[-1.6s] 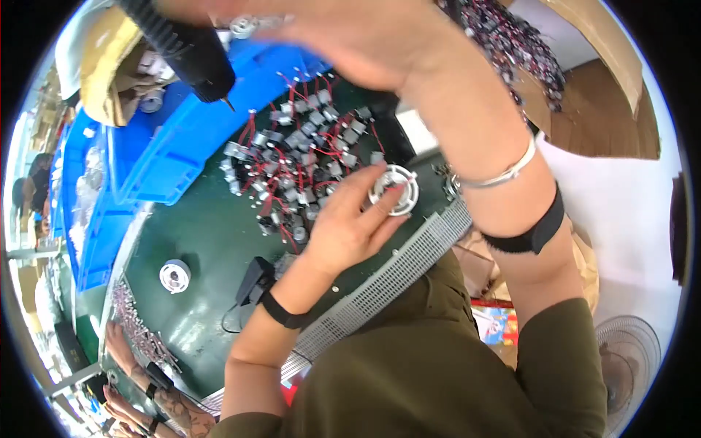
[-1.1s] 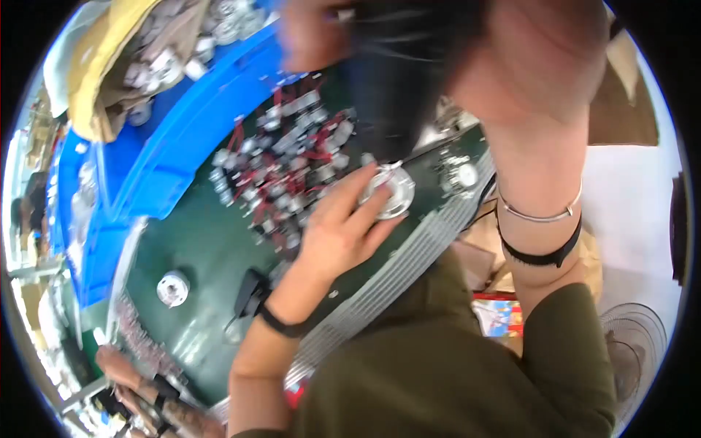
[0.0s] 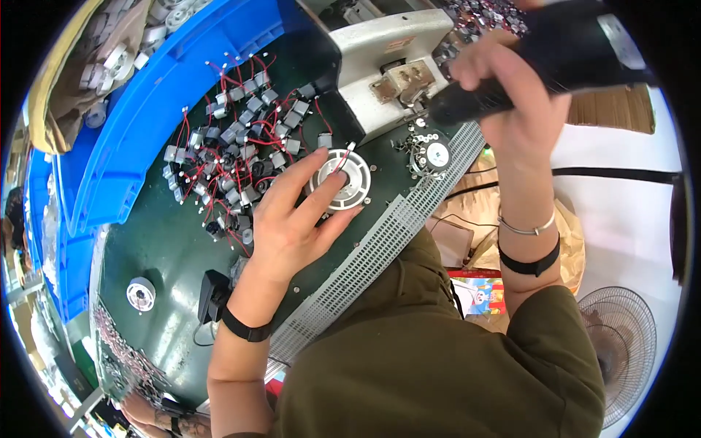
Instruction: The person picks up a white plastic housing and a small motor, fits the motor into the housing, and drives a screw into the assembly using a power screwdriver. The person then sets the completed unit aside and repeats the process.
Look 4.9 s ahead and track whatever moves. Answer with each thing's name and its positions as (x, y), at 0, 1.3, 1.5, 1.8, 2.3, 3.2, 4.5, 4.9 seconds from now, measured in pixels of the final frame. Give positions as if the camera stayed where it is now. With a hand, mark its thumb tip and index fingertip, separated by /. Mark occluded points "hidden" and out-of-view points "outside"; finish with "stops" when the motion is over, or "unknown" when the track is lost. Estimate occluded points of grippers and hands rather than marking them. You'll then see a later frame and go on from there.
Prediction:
black power screwdriver: (542, 64) (463, 130) (460, 136) (464, 120) (446, 126) (415, 138) outside outside
round white plastic housing: (341, 180) (347, 178) (345, 181) (349, 177) (352, 174) (356, 174) (118, 340) (118, 340)
small motor with red wires: (341, 178) (344, 175) (345, 179) (345, 176) (350, 174) (353, 173) hidden (107, 348)
left hand: (349, 207)/(341, 176) (355, 194)/(353, 187) (354, 194)/(349, 171) (353, 207)/(346, 178) (353, 206)/(349, 177) (355, 208)/(351, 179) (239, 77)/(221, 81) (238, 100)/(245, 91)
right hand: (510, 59)/outside (546, 121)/outside (552, 108)/outside (510, 77)/(458, 85) (503, 89)/(432, 58) (452, 129)/outside (334, 17)/outside (261, 158)/(252, 93)

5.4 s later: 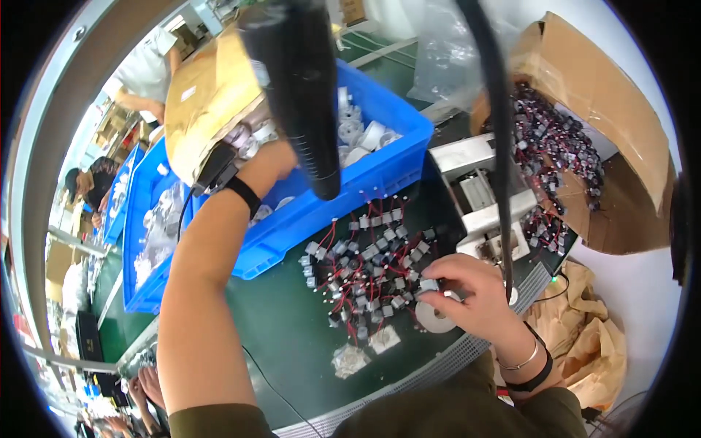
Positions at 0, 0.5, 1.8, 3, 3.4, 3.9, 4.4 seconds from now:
black power screwdriver: (296, 88) (296, 88) (296, 88) (598, 189) (593, 216) (555, 228) (546, 241)
round white plastic housing: hidden (394, 328) (441, 304) (440, 305) (440, 305) (447, 302) (449, 303)
small motor with red wires: (429, 286) (470, 289) (441, 309) stops
left hand: (307, 154)/(315, 140) (381, 306)/(387, 295) (442, 329)/(445, 288) (436, 327)/(439, 306) (437, 327)/(440, 307) (445, 326)/(444, 308) (446, 325)/(447, 307)
right hand: (425, 299)/(426, 276) (460, 300)/(468, 274) (392, 185)/(423, 84) (566, 212)/(568, 181) (588, 251)/(578, 207) (531, 259)/(521, 199) (495, 271)/(503, 208)

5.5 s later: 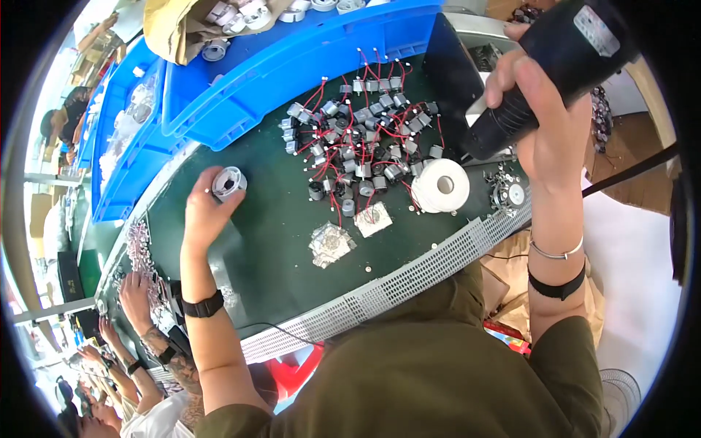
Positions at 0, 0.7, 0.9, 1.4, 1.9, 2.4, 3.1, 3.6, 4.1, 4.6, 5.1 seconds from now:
black power screwdriver: (553, 71) outside outside outside outside outside outside outside (528, 51) (594, 117) (598, 128)
round white plastic housing: (229, 184) (226, 199) (226, 199) (226, 199) (226, 199) (226, 199) (226, 199) (226, 199) (226, 199) hidden hidden
small motor with red wires: (228, 184) hidden hidden hidden (228, 203) (228, 203) (228, 203) (228, 203) (228, 203) hidden hidden
round white plastic housing: hidden hidden hidden hidden (259, 32) (415, 166) (447, 184) (450, 187) (449, 187) (441, 188) (441, 188)
small motor with red wires: hidden (318, 73) (353, 107) (414, 143) (452, 145) (478, 156) (455, 180) (450, 187) (448, 186) (440, 188) (440, 187)
left hand: (233, 184)/(215, 164) (323, 90)/(315, 79) (367, 122)/(360, 107) (270, 9)/outside (275, 42)/(267, 34) (418, 130)/(418, 141) (439, 201)/(453, 148) (447, 219)/(451, 156) (442, 215)/(449, 184) (437, 216)/(442, 187) (436, 214)/(441, 186)
right hand: (519, 68)/(507, 31) (396, 128)/(394, 74) (381, 126)/(361, 89) (408, 162)/(408, 124) (435, 151)/(440, 124) (479, 174)/(480, 145) (463, 189)/(459, 170) (453, 63)/outside unknown

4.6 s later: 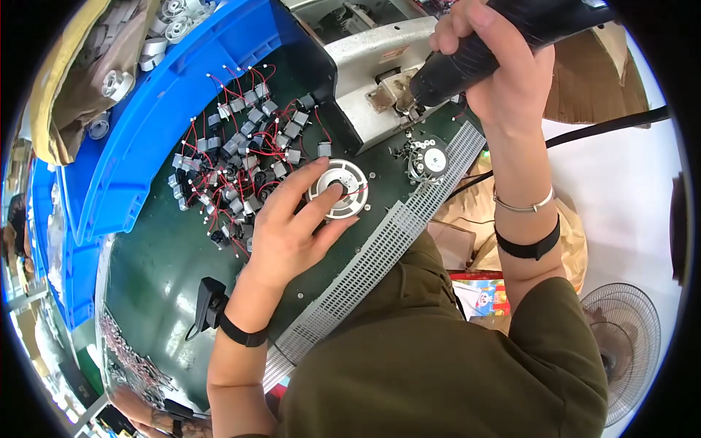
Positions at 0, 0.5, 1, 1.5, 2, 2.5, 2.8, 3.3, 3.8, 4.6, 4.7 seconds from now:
black power screwdriver: (504, 38) (512, 51) (456, 70) (436, 76) (435, 87) (425, 94) (422, 105) (427, 106) (407, 113) (413, 114) (413, 116)
right hand: (468, 1)/outside (515, 54)/outside (361, 31)/outside (377, 63)/outside (448, 57)/outside (442, 61)/(358, 0) (423, 61)/outside (362, 36)/outside (448, 72)/outside (374, 51)/outside (385, 54)/outside

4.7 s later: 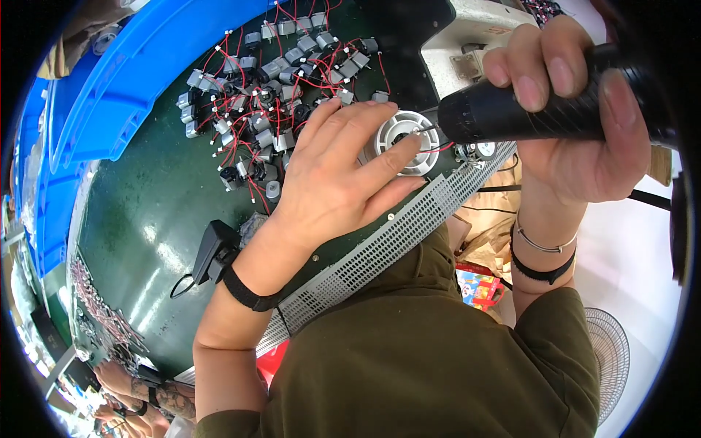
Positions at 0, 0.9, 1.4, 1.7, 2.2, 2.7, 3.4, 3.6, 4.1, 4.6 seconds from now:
black power screwdriver: (559, 107) (559, 111) (549, 112) (548, 114) (530, 112) (603, 79) hidden hidden hidden hidden
round white plastic housing: (406, 143) (412, 143) (408, 142) (410, 141) (412, 143) (407, 138) (76, 269) (76, 269) (76, 269) hidden
left hand: (404, 182)/(412, 140) (408, 181)/(411, 140) (407, 181)/(410, 139) (408, 181)/(411, 140) (411, 183)/(411, 143) (408, 176)/(405, 140) (92, 219)/(66, 223) (56, 162)/(34, 159) (79, 164)/(66, 153) (53, 98)/(47, 87)
right hand: (604, 62)/outside (619, 91)/(582, 30) (626, 107)/(587, 59) (629, 120)/(589, 84) (611, 108)/(577, 51) (541, 73)/outside unknown

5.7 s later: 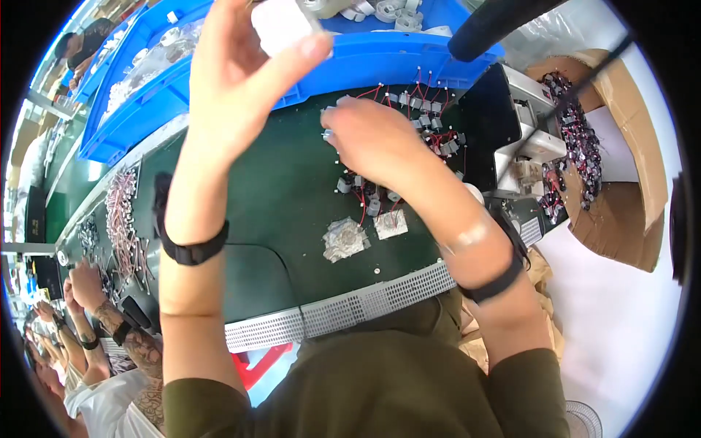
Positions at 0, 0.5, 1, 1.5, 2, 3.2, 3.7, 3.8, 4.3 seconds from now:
black power screwdriver: (504, 20) (504, 20) (504, 20) (504, 20) (504, 20) (605, 184) (599, 193) (598, 197) (568, 187)
round white plastic housing: (287, 26) (272, 164) (469, 205) (461, 209) (461, 205) (451, 209) (453, 209) (454, 208) (463, 207)
small motor with red wires: hidden (410, 89) (520, 196) (472, 204) (467, 203) (451, 209) (453, 208) (455, 208) (463, 206)
left hand: (292, 43)/outside (287, 191)/(254, 117) (463, 229)/(473, 179) (456, 239)/(467, 176) (459, 227)/(463, 186) (444, 235)/(457, 210) (446, 235)/(458, 209) (448, 234)/(459, 209) (459, 232)/(464, 209)
right hand: (344, 145)/(342, 136) (408, 88)/(407, 66) (535, 205)/(520, 172) (483, 214)/(481, 193) (467, 213)/(473, 198) (593, 161)/(604, 135) (594, 191)/(591, 173) (606, 186)/(607, 158) (583, 164)/(569, 116)

